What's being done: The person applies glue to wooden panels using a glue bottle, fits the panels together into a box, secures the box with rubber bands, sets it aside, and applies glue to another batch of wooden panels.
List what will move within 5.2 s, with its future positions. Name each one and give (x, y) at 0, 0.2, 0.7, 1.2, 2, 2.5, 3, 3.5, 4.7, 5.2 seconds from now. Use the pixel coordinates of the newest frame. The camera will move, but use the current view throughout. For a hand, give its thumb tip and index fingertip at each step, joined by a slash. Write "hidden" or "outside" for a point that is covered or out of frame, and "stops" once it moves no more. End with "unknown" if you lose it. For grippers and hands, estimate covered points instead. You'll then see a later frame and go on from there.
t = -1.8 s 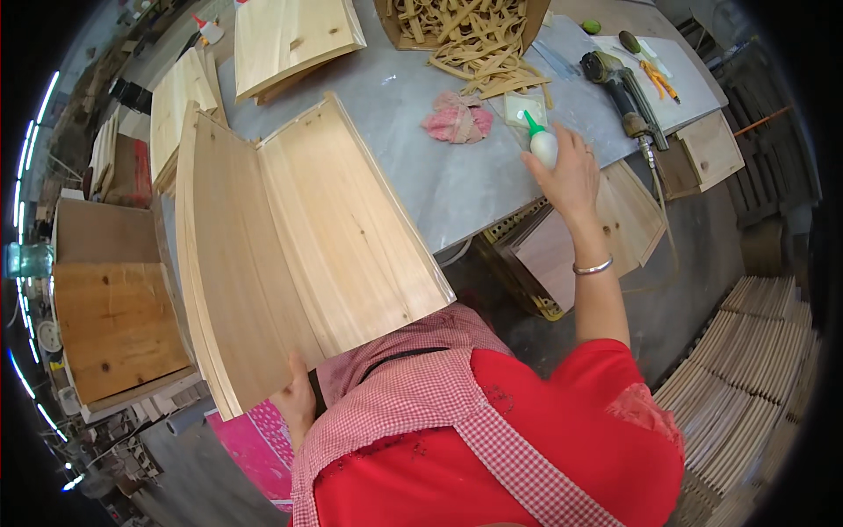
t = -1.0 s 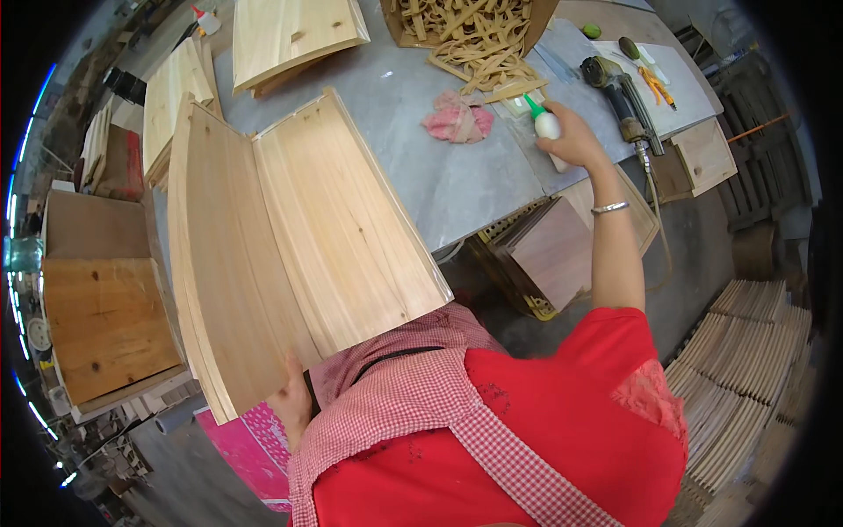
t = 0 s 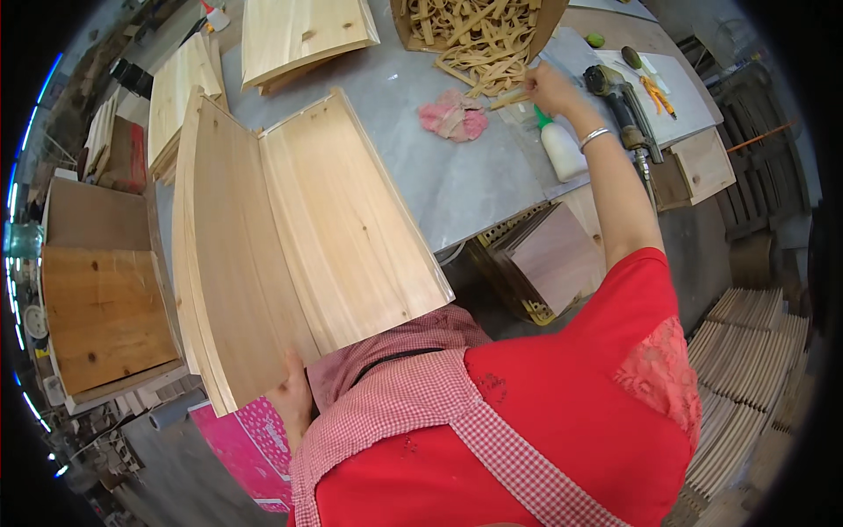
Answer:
square plywood sheet: (557, 257) (557, 257) (557, 257) (558, 257) (249, 107) (259, 104) (264, 95) (263, 96) (267, 90) (267, 90)
framed pine panel: (237, 257) (232, 257) (233, 259) (226, 260) (239, 253) (239, 257) (246, 257) (243, 245) (239, 237) (239, 237)
framed pine panel: (303, 33) (303, 33) (303, 33) (303, 33) (303, 33) (303, 33) (303, 33) (303, 33) outside outside
tan rubber band: (511, 97) (508, 35) hidden hidden hidden hidden hidden hidden hidden hidden
left hand: (288, 350)/(271, 341) (287, 351)/(270, 342) (279, 350)/(266, 341) (274, 341)/(259, 330) (298, 344)/(290, 336) (301, 346)/(291, 337) (308, 349)/(295, 334) (317, 350)/(297, 335) (270, 364)/(228, 345) (175, 114)/(177, 101)
right hand: (533, 86)/(529, 86) (509, 35)/(511, 29) (457, 131)/(458, 114) (550, 306)/(556, 280) (301, 65)/(298, 64) (293, 64)/(291, 64) (272, 72)/(279, 58) (267, 75)/(277, 63) outside (491, 115)/(520, 79)

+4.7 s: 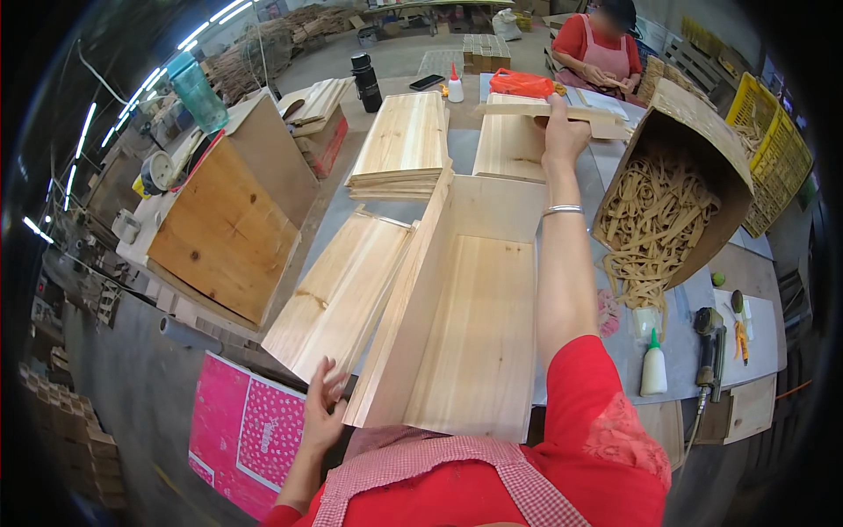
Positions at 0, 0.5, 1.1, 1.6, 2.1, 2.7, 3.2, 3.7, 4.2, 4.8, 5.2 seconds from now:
framed pine panel: (408, 296) (408, 296) (421, 309) (432, 313) (441, 317) (430, 320) (430, 320) (430, 320) (425, 312) (390, 395) (375, 393)
framed pine panel: (547, 115) (664, 232) (574, 335) (555, 339) (551, 333) (556, 334) (400, 521) (400, 521) (400, 521) (466, 500) (500, 485)
framed pine panel: (340, 292) (340, 292) (340, 292) (340, 292) (340, 292) (324, 314) (230, 346) (348, 345) (417, 374) (469, 397) (506, 387)
left hand: (348, 397)/(324, 358) (432, 172)/(429, 157) (467, 166)/(462, 165) (470, 167)/(463, 165) (465, 165)/(467, 166) (277, 334)/(271, 338) (295, 341)/(288, 312) (450, 404)/(462, 363) (388, 422)/(379, 364) (372, 407)/(368, 362) (360, 406)/(357, 356)
right hand: (554, 99)/(552, 106) (639, 340)/(663, 321) (572, 415)/(591, 396) (552, 426)/(570, 400) (548, 429)/(564, 401) (630, 422)/(636, 397) (622, 404)/(646, 365) (534, 395)/(514, 355) (548, 417)/(530, 378) (518, 416)/(510, 389) (500, 414)/(502, 392)

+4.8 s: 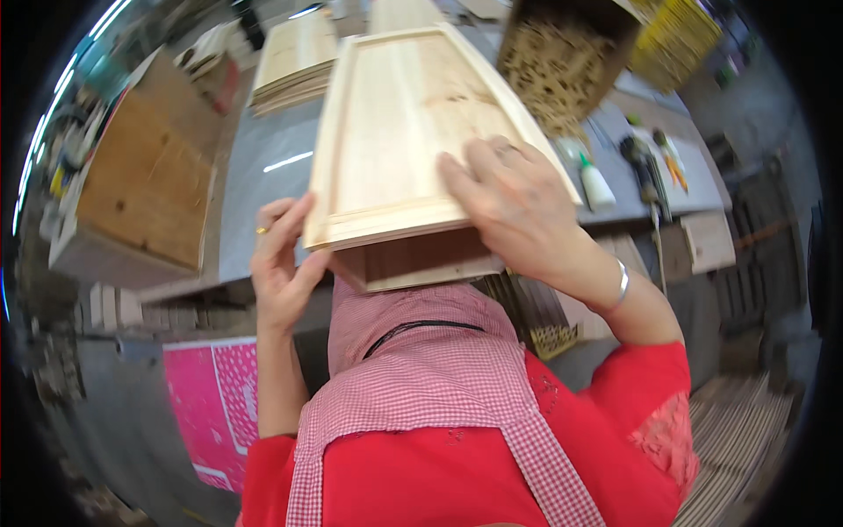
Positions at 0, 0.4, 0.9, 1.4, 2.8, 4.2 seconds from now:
framed pine panel: (470, 260) (497, 249) (521, 240) (525, 236) (511, 241) (511, 241)
framed pine panel: (421, 132) (417, 132) (421, 135) (427, 140) (410, 151) (410, 151)
tan rubber band: hidden hidden hidden hidden (454, 70) (419, 187)
left hand: (328, 252)/(310, 198) (315, 247)/(297, 195) (320, 253)/(303, 197) (308, 253)/(297, 208) (358, 233)/(264, 138) (311, 303)/(296, 295)
right hand: (479, 193)/(460, 163) (461, 201)/(453, 176) (545, 218)/(549, 171) (544, 221)/(549, 179) (450, 68)/(445, 58) (575, 241)/(572, 241)

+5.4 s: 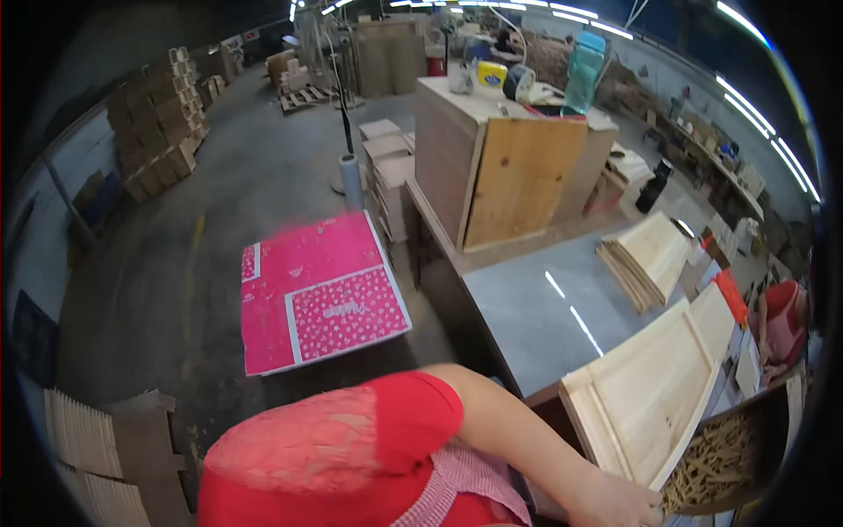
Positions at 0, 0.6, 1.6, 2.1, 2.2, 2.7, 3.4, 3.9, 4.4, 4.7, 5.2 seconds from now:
pink rag: hidden hidden hidden hidden (637, 482) (733, 449) hidden hidden (633, 493) stops
framed pine panel: (645, 395) (645, 395) (644, 360) (662, 424) (662, 424) (662, 424) (630, 407) stops
tan rubber band: hidden hidden hidden (650, 389) (650, 389) (641, 380) (626, 366) (670, 378) stops
tan rubber band: hidden hidden hidden hidden hidden hidden hidden hidden (681, 464) (728, 406) (606, 451)
left hand: outside outside (528, 406)/(530, 385) (527, 308)/(542, 292) (559, 289)/(575, 272) (758, 424)/(738, 444) (594, 376)/(603, 351) (592, 371)/(602, 337) (591, 362)/(597, 327) (638, 391)/(692, 327) (522, 457)/(531, 429)
right hand: (623, 501)/(642, 486) (683, 426)/(681, 426) (553, 398)/(566, 362) (661, 465)/(664, 464) (641, 471)/(645, 470) (723, 452)/(743, 434) (637, 377)/(646, 370) (721, 387)/(721, 392) (680, 465)/(679, 470) (702, 448)/(708, 443) (579, 526)/(603, 517)

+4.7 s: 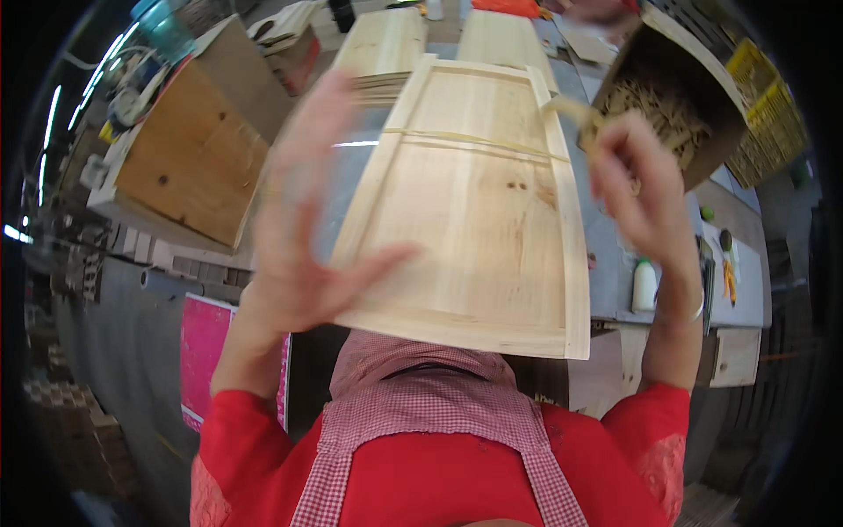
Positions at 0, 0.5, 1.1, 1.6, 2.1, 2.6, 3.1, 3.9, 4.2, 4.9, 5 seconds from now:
framed pine panel: (468, 204) (468, 204) (468, 204) (468, 204) (468, 204) (468, 193) (387, 69) (397, 154) (411, 158) (430, 175) (425, 172)
tan rubber band: (574, 112) (449, 333) (482, 236) (478, 267) (417, 260) stops
left hand: (402, 238)/(353, 120) (346, 437)/(319, 414) (343, 330)/(355, 319) (343, 335)/(360, 321) (403, 102)/(400, 121) (428, 110)/(413, 122) (286, 36)/(297, 61) (321, 153)/(324, 145) (233, 128)/(201, 75) (558, 24)/(564, 11) (557, 22)/outside
right hand: (600, 176)/(601, 165) (503, 425)/(530, 385) (552, 356)/(559, 357) (550, 358)/(549, 351) (575, 122)/(573, 143) (526, 122)/(544, 141) (555, 71)/(612, 23) (491, 174)/(544, 124) (527, 158)/(514, 166) (534, 168)/(532, 195) (545, 171)/(543, 189)

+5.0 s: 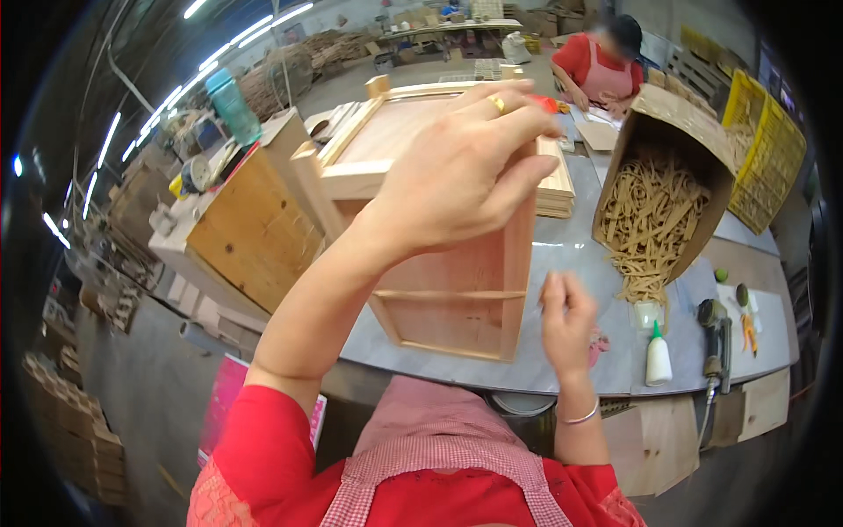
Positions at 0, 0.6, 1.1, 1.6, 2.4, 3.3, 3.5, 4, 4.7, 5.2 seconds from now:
square plywood sheet: (389, 132) (409, 139) hidden hidden (417, 134) (456, 184) (454, 189) (460, 193) (417, 142) (385, 181)
framed pine panel: hidden hidden (241, 295) (321, 238) hidden hidden hidden hidden hidden hidden
framed pine panel: (448, 274) (407, 274) (420, 269) (469, 259) (403, 280) (447, 282) (447, 284) (444, 289) (486, 199) (483, 174)
left hand: (530, 159)/(548, 135) (323, 172)/(312, 146) (331, 184)/(341, 186) (422, 196)/(424, 201) (308, 172)/(307, 153) (380, 87)/(399, 100) (397, 91)/(415, 112) (404, 90)/(421, 116) (311, 121)/(333, 131) (293, 116)/(315, 121)
right hand: (545, 268)/(545, 283) (536, 132)/(552, 138) (575, 98)/(578, 127) (581, 94)/(589, 135) (546, 102)/(564, 139) (534, 81)/(536, 101) (528, 89)/(534, 112) (546, 95)/(555, 119) (524, 87)/(526, 106) (455, 80)/(466, 99)

